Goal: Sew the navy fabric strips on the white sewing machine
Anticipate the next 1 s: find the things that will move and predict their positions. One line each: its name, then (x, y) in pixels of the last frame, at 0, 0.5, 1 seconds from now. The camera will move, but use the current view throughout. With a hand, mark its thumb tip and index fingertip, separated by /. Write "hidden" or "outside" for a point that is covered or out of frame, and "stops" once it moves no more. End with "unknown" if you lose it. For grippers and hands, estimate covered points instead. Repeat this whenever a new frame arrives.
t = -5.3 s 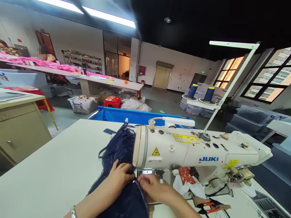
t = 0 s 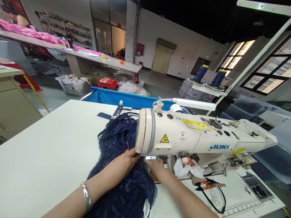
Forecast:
right hand: (153, 156)/(144, 152) (156, 161)/(146, 154) (153, 160)/(147, 156)

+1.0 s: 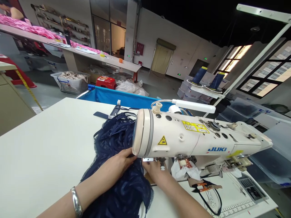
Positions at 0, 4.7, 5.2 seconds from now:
navy fabric pieces with straps: (118, 167) (106, 160) (105, 162)
left hand: (133, 161)/(137, 164) (135, 161)/(138, 162) (139, 168)/(139, 171)

